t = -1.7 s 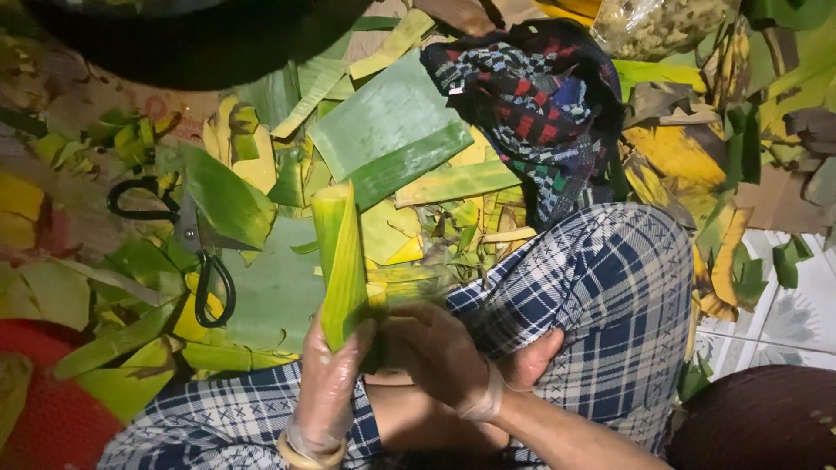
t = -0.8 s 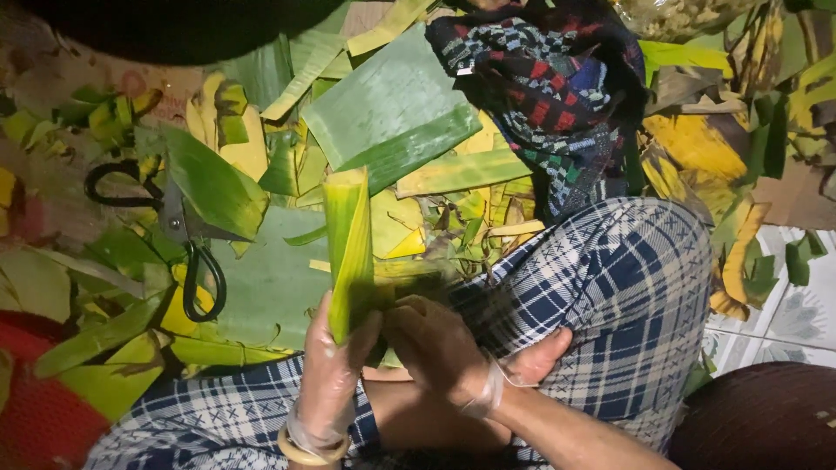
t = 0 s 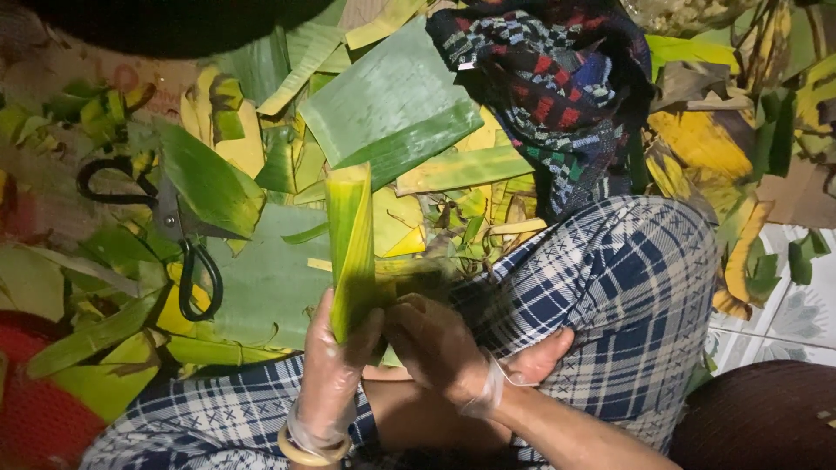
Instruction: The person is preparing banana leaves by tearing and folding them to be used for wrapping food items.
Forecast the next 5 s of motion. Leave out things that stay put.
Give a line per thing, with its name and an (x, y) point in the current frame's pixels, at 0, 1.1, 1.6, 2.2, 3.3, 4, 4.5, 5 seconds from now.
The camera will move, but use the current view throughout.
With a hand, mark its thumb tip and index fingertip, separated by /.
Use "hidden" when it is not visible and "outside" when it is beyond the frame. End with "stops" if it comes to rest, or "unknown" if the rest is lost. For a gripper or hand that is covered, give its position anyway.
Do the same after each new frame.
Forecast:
folded banana leaf packet: (351, 255) (351, 254) (354, 253) (355, 253) (358, 252) (357, 254) (351, 252) (326, 260)
left hand: (384, 320)/(380, 299) (383, 321)/(378, 295) (385, 320)/(378, 295) (388, 320)/(376, 281) (387, 325)/(371, 283) (389, 321)/(372, 283) (389, 316)/(374, 276) (371, 318)/(381, 289)
right hand: (387, 331)/(384, 331) (389, 332)/(381, 328) (392, 341)/(377, 321) (391, 339)/(381, 326) (391, 338)/(381, 322) (390, 340)/(381, 322) (391, 339)/(376, 317) (387, 335)/(380, 281)

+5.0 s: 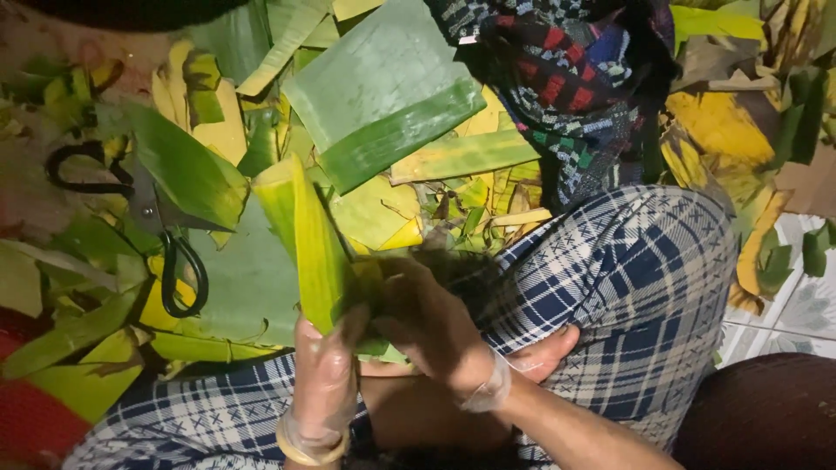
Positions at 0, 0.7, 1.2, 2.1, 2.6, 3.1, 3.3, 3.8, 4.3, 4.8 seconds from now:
folded banana leaf packet: (317, 255) (286, 268) (266, 293) (263, 296) (380, 292) (391, 344) (382, 351) (431, 260) (614, 126) (587, 122)
wide yellow-green banana leaf strip: (464, 157) (464, 157) (464, 157) (464, 157) (464, 157) (464, 157) (464, 157) (464, 157) (416, 99) (295, 185)
left hand: (365, 317)/(375, 286) (335, 299)/(339, 264) (312, 297)/(333, 287) (339, 307)/(357, 282) (378, 325)/(373, 288) (395, 332)/(393, 284) (377, 320)/(356, 258) (392, 256)/(405, 205) (372, 141)/(364, 128) (355, 250)/(353, 219)
right hand: (382, 334)/(375, 277) (386, 297)/(381, 299) (357, 331)/(346, 289) (361, 355)/(347, 264) (424, 253)/(362, 256) (416, 322)/(386, 294) (397, 310)/(375, 293) (435, 290)/(430, 252) (650, 141)/(639, 89) (613, 142)/(613, 83)

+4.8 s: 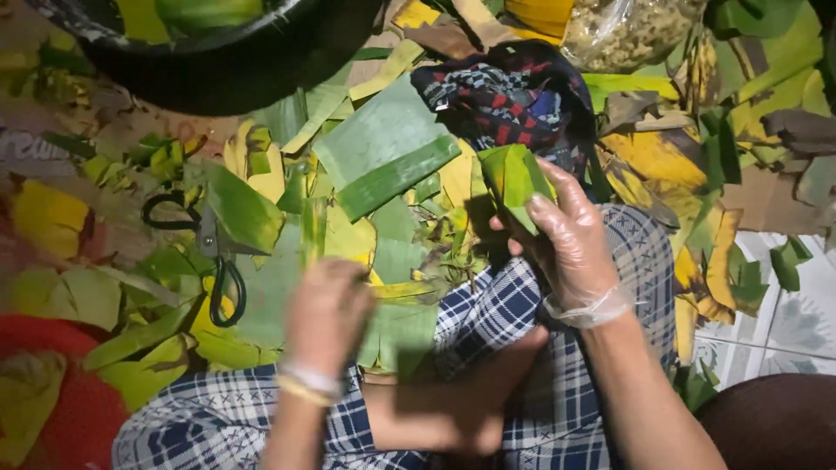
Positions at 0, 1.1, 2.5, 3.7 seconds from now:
folded banana leaf packet: (517, 187) (356, 264) (347, 285) (379, 367)
narrow green banana leaf strip: (402, 290) (332, 315) hidden (376, 338)
left hand: (357, 294)/(356, 268) (302, 335)/(301, 325) (358, 293)/(350, 289) (356, 364)/(359, 324)
right hand: (531, 199)/(538, 159) (377, 275)/(369, 238) (348, 279)/(338, 271) (375, 340)/(376, 330)

